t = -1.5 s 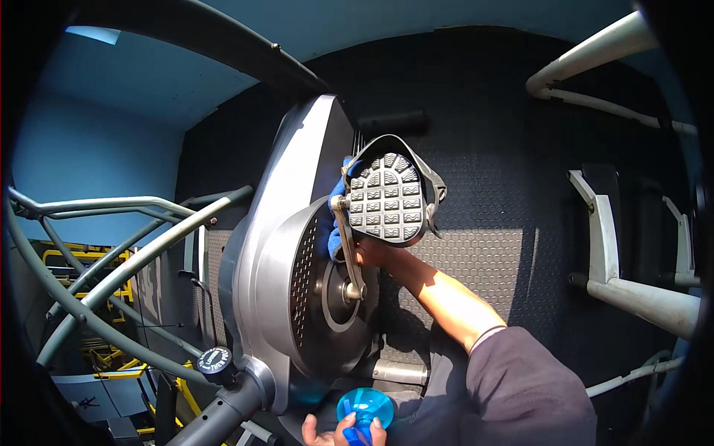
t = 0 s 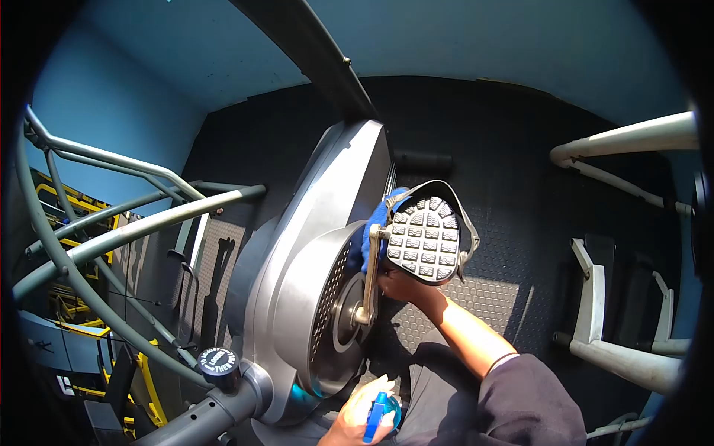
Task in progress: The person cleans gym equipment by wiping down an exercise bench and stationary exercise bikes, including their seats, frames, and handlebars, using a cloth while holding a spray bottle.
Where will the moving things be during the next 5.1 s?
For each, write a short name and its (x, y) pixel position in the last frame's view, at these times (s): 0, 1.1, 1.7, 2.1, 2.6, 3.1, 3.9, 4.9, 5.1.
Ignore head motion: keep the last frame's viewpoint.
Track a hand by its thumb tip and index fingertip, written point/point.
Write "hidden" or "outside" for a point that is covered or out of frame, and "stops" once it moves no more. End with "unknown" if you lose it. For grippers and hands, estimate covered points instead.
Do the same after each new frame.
blue spray bottle: (385, 415) (369, 420) outside outside outside outside outside hidden hidden
blue and grey cloth: (377, 229) (384, 306) (290, 432) (302, 408) (338, 417) (357, 391) outside hidden hidden
left hand: (398, 422)/(389, 388) (375, 416)/(366, 397) outside outside outside outside/(344, 420) outside unknown
right hand: (397, 259)/(391, 256) (381, 307)/(367, 312) (291, 403)/(279, 413) (290, 424)/(281, 410) (307, 428)/(297, 414) (341, 389)/(341, 378) outside unknown

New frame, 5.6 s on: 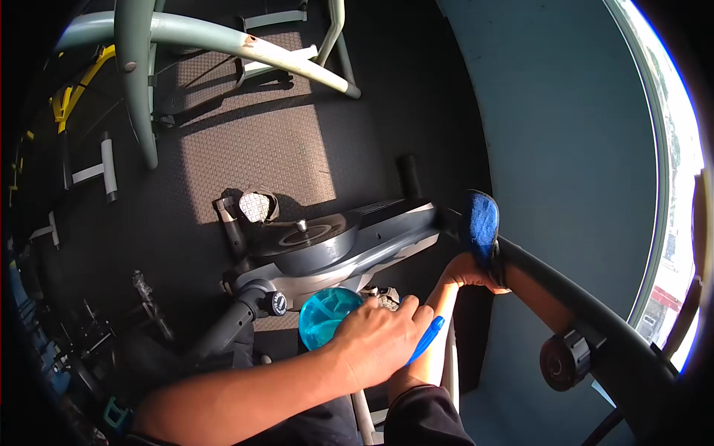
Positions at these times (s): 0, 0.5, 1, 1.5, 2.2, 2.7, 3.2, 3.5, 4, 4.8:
blue spray bottle: (340, 321) (329, 319) (327, 309) (323, 313) (336, 303) (351, 307) (355, 318) (352, 301) (365, 315) (353, 413)
blue and grey cloth: (482, 229) (442, 232) (478, 285) (465, 228) (464, 219) (493, 271) (497, 286) (526, 329) hidden (590, 436)
left hand: (390, 337)/(410, 316) (381, 335)/(397, 307) (394, 322)/(403, 296) (393, 326)/(397, 302) (411, 319)/(413, 298) (405, 336)/(430, 307) (401, 354)/(438, 326) (401, 348)/(441, 305) (410, 360)/(448, 319) (393, 399)/(430, 362)
right hand: (504, 273)/(512, 256) (460, 242)/(457, 242) (489, 308)/(512, 313) (461, 222)/(465, 221) (454, 218)/(457, 218) (484, 279)/(485, 275) (478, 262)/(479, 248) (515, 303)/(544, 265) unknown

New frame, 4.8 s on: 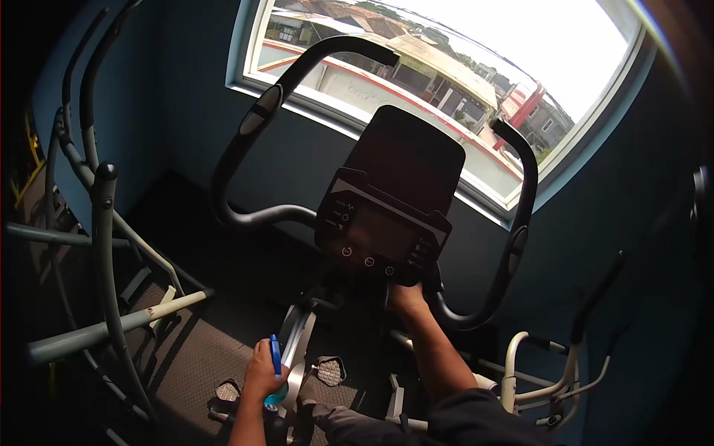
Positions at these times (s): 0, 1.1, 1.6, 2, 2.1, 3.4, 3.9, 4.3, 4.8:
blue spray bottle: (276, 381) (325, 404) (356, 383) (361, 379) (360, 376) (301, 442) (287, 445) outside outside
blue and grey cloth: (374, 292) (489, 313) (517, 241) (510, 155) (513, 161) (370, 173) (441, 243) (391, 257) (316, 229)
left hand: (280, 366)/(270, 345) (331, 391)/(320, 365) (363, 370)/(353, 344) (369, 365)/(357, 337) (367, 363)/(357, 335) (305, 428)/(283, 404) (293, 432)/(268, 409) (307, 437)/(281, 412) (302, 439)/(278, 418)
right hand: (366, 271)/(369, 253) (462, 307)/(475, 295) (504, 222)/(510, 210) (519, 132)/(512, 137) (512, 145)/(509, 145) (411, 192)/(386, 188) (423, 275)/(430, 241) (374, 292)/(372, 274) (316, 240)/(317, 226)

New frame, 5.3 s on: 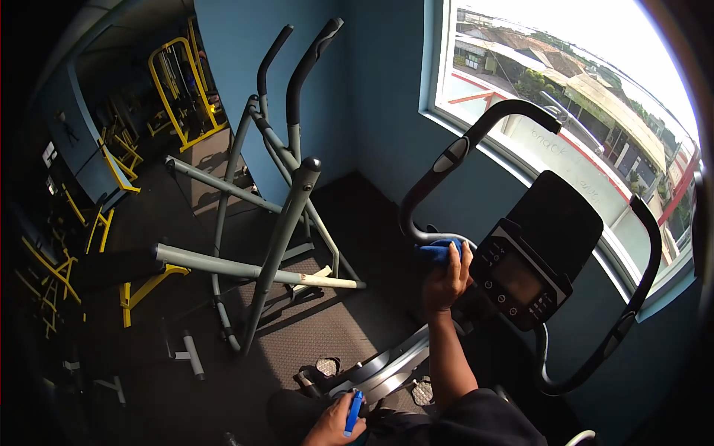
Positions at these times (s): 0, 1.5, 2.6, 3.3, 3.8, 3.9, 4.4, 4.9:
blue spray bottle: (353, 421) (329, 400) (355, 386) (393, 338) (373, 366) (363, 377) outside outside
blue and grey cloth: (440, 252) (415, 229) (416, 185) (512, 112) (564, 158) (593, 165) (284, 424) (246, 441)
left hand: (363, 420)/(355, 390) (342, 407)/(325, 374) (371, 376)/(368, 345) (408, 325)/(402, 295) (387, 353)/(379, 321) (376, 364)/(369, 333) outside/(265, 432) outside
right hand: (447, 263)/(452, 246) (396, 253)/(419, 219) (427, 188)/(433, 176) (497, 123)/(502, 105) (574, 155)/(581, 154) (598, 151)/(595, 151) outside/(286, 420) (242, 441)/(242, 440)

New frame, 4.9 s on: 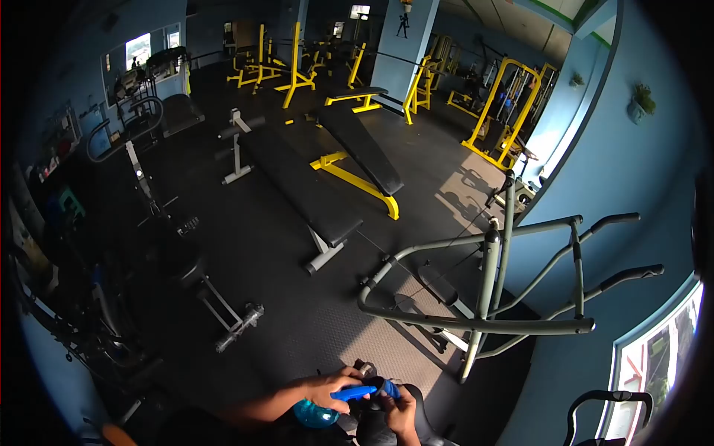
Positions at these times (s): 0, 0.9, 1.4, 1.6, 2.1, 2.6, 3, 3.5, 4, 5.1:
blue spray bottle: (324, 409) (272, 293) (331, 259) (367, 225) (400, 178) (400, 147) (413, 152) (456, 142) (478, 144) (520, 156)
blue and grey cloth: (385, 399) (285, 270) (355, 248) (391, 214) (436, 176) (447, 146) (446, 154) (475, 155) (500, 151) (543, 184)
left hand: (345, 412)/(368, 394) (289, 293)/(302, 275) (338, 265)/(354, 255) (377, 232)/(392, 223) (406, 181)/(411, 174) (405, 150)/(408, 145) (418, 154)/(417, 150) (458, 144)/(461, 141) (482, 146)/(484, 146) (521, 159)/(524, 160)
right hand: (381, 395)/(381, 394) (299, 297)/(304, 298) (342, 247)/(345, 247) (382, 208)/(387, 210) (427, 169)/(431, 171) (441, 143)/(446, 145) (439, 151)/(442, 152) (471, 152)/(469, 153) (495, 149)/(496, 149) (540, 181)/(545, 185)

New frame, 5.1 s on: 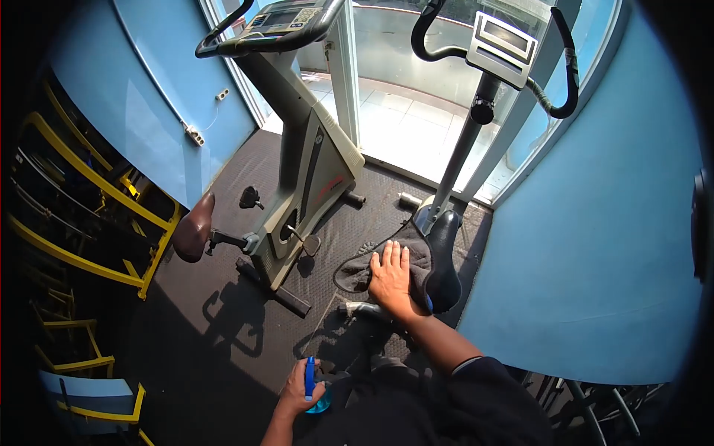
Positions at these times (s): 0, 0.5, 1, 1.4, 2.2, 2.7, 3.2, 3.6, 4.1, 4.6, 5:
blue spray bottle: (314, 392) (295, 378) (307, 381) (318, 371) (320, 382) (304, 390) (307, 395) (312, 397) (309, 406) (273, 432) (292, 432)
blue and grey cloth: (388, 265) (408, 268) (448, 254) (442, 278) (364, 320) (401, 271) (392, 308) (393, 297) (385, 306) (355, 372) (361, 395)
left hand: (324, 385)/(314, 362) (304, 370)/(296, 350) (317, 372)/(309, 351) (331, 364)/(324, 340) (330, 375)/(322, 351) (313, 381)/(299, 359) (313, 385)/(300, 367) (319, 390)/(308, 369) (316, 397)/(306, 375) (276, 424)/(265, 406) (301, 428)/(297, 407)
right hand: (373, 272)/(380, 251) (397, 276)/(392, 248) (458, 245)/(451, 239) (434, 259)/(451, 259) (363, 318)/(362, 314) (386, 304)/(389, 288) (388, 323)/(381, 302) (385, 319)/(389, 308) (378, 343)/(383, 339) (350, 379)/(361, 378) (365, 399)/(365, 394)

